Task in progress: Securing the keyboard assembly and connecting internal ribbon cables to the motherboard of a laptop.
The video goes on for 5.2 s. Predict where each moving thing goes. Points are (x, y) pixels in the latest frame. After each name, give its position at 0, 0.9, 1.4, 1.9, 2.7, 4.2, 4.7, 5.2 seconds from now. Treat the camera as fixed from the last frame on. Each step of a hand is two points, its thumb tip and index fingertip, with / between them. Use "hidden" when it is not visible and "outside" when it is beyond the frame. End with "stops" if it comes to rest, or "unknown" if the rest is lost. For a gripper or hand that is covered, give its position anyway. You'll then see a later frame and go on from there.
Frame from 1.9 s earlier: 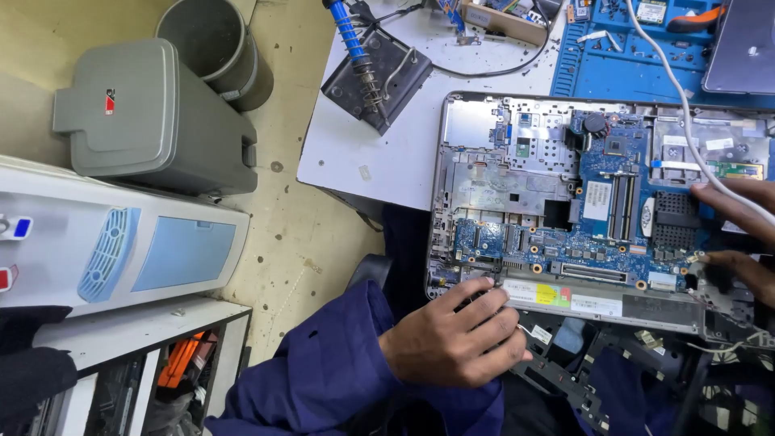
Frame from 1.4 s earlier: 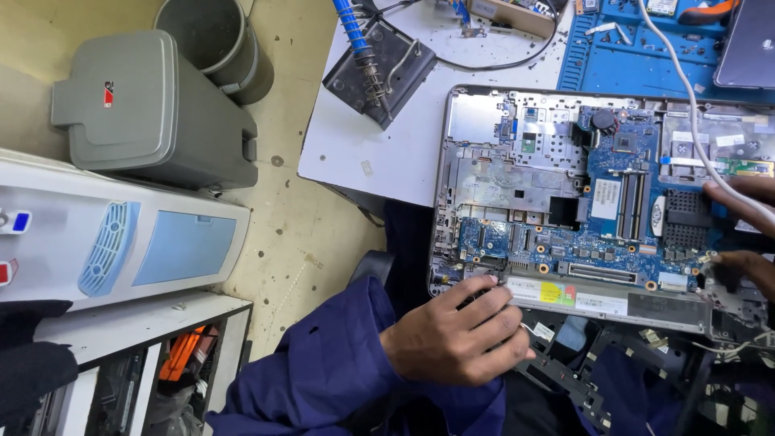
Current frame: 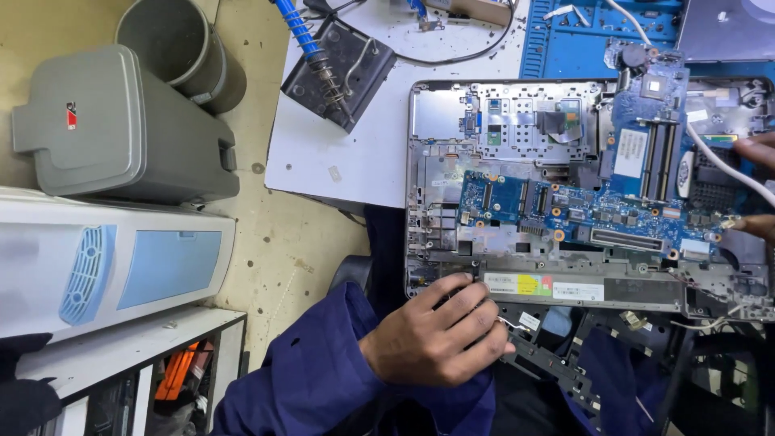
blue laptop motherboard: hidden (596, 202) (604, 204) (604, 205) (634, 197) (638, 204) (654, 216) (638, 208)
left hand: (515, 343)/(496, 326) (519, 350)/(498, 328) (517, 347)/(496, 327) (519, 349)/(497, 329) (508, 340)/(488, 326) (549, 294)/(544, 200) (554, 306)/(554, 239) (544, 298)/(544, 230)

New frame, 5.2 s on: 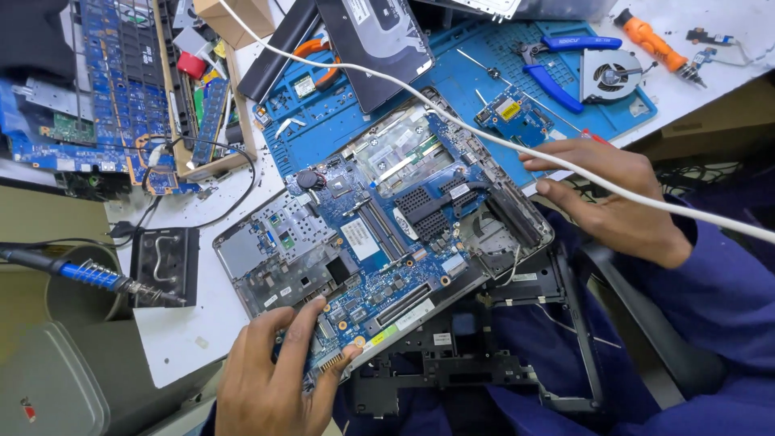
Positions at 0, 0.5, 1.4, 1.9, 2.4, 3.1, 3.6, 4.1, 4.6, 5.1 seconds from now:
left hand: (351, 349)/(320, 301) (348, 348)/(313, 301) (355, 333)/(325, 288) (377, 325)/(333, 294) (385, 323)/(337, 302) (383, 319)/(340, 296) (386, 323)/(356, 271) (386, 322)/(359, 269) (385, 319)/(361, 268) (382, 321)/(359, 261)
right hand: (534, 187)/(527, 166) (536, 199)/(526, 179) (531, 210)/(523, 192) (529, 214)/(522, 193) (528, 218)/(521, 195) (530, 223)/(526, 196) (526, 229)/(523, 197) (524, 229)/(523, 197) (526, 230)/(514, 191) (530, 230)/(516, 190)

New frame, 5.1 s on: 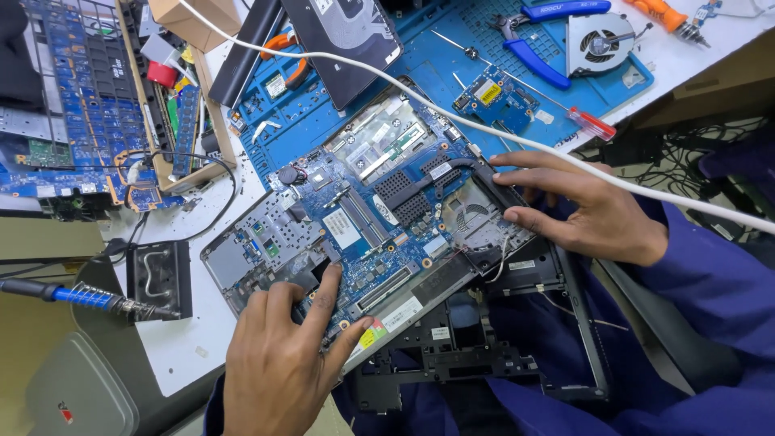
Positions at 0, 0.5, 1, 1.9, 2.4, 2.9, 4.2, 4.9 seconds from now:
blue laptop motherboard: (360, 225) (365, 228) (362, 226) (351, 234) (353, 231) (350, 230) (338, 240) (311, 249)
left hand: (364, 325)/(335, 266) (371, 318)/(343, 267) (369, 315)/(342, 266) (366, 314)/(325, 266) (367, 314)/(329, 267) (366, 312)/(325, 268) (371, 314)/(309, 285) (329, 355)/(237, 298)
right hand: (512, 220)/(495, 179) (509, 214)/(492, 179) (506, 210)/(491, 177) (443, 269)/(449, 252) (455, 258)/(461, 248) (449, 259)/(455, 244) (415, 321)/(405, 293) (349, 333)/(303, 297)

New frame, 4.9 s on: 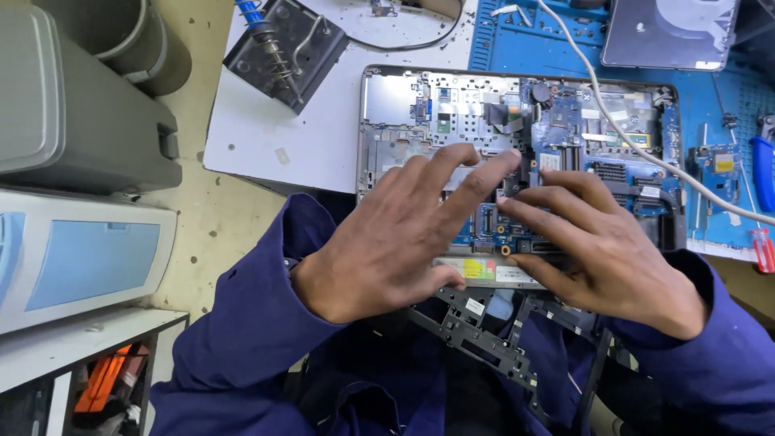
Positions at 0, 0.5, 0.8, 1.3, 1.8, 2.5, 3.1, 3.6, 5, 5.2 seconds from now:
blue laptop motherboard: (567, 172) (561, 174) (559, 174) (550, 175) (554, 176) (560, 178) (561, 179) (562, 177) (565, 184) (558, 183)
thin white antenna wires: hidden hidden (422, 263) (420, 260) (439, 236) (436, 228) stops
left hand: (461, 269)/(510, 161) (437, 257)/(434, 178) (424, 279)/(401, 232) (432, 282)/(423, 252) (435, 274)/(435, 236) (506, 134)/(488, 132) (508, 128)/(483, 133) (507, 131)/(508, 119) (475, 261)/(492, 205) (464, 248)/(484, 203)
right hand: (512, 266)/(503, 204) (517, 264)/(503, 201) (514, 264)/(498, 202) (502, 261)/(486, 208) (501, 260)/(491, 215) (504, 260)/(498, 224) (508, 262)/(499, 219) (511, 262)/(500, 223) (646, 263)/(642, 234) (656, 262)/(651, 237)

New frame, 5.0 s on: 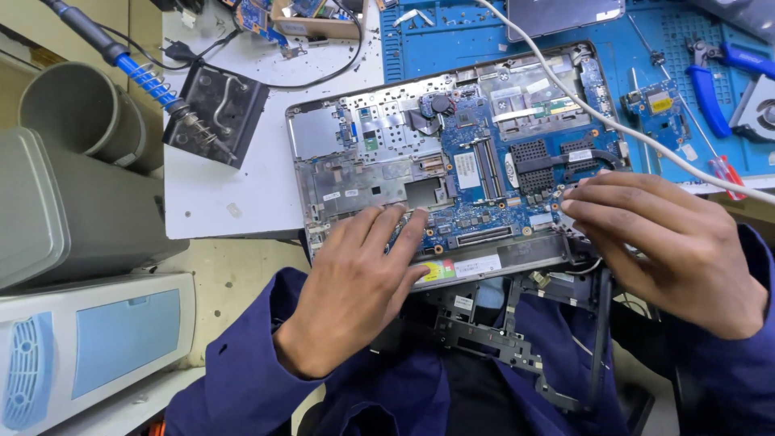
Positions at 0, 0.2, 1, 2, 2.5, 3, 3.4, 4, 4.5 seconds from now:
thin white antenna wires: (376, 248) (376, 248) (376, 248) (377, 249) (386, 274) (386, 260) (386, 254) (386, 246) (379, 253)
left hand: (423, 269)/(421, 214) (413, 258)/(415, 213) (372, 267)/(355, 214) (405, 309)/(363, 238) (385, 276)/(382, 265) (404, 306)/(377, 257) (369, 268)/(384, 246) (410, 325)/(372, 248) (354, 270)/(341, 243)
right hand: (579, 233)/(565, 207) (590, 229)/(575, 208) (554, 243)/(540, 214) (498, 274)/(483, 240) (482, 254)/(467, 225) (484, 269)/(466, 226) (494, 280)/(464, 238) stops

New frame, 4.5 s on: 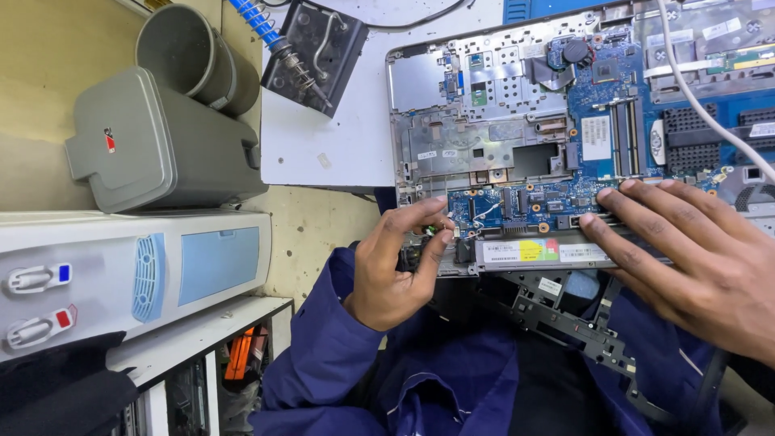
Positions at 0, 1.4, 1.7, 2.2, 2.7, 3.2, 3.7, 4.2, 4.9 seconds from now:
blue laptop motherboard: (618, 149) (618, 148) (617, 147) (617, 147) (620, 147) (619, 148) (619, 144) (628, 141) (637, 140)
thin white antenna wires: (480, 219) (478, 219) (475, 217) (480, 217) (473, 224) (439, 213) (491, 206) (504, 204) (523, 203)
left hand: (448, 234)/(441, 203) (435, 249)/(455, 229) (448, 249)/(460, 216) (467, 227)/(466, 222) (474, 231)/(469, 231) (452, 226)/(452, 227) (500, 267)/(479, 203) (498, 249)/(535, 224) (491, 248)/(531, 218)
right hand: (610, 274)/(585, 220) (607, 272)/(588, 218) (590, 288)/(584, 214) (530, 248)/(510, 210) (529, 232)/(521, 217) (531, 230)/(520, 216) (571, 279)/(552, 230) (652, 282)/(641, 223) outside

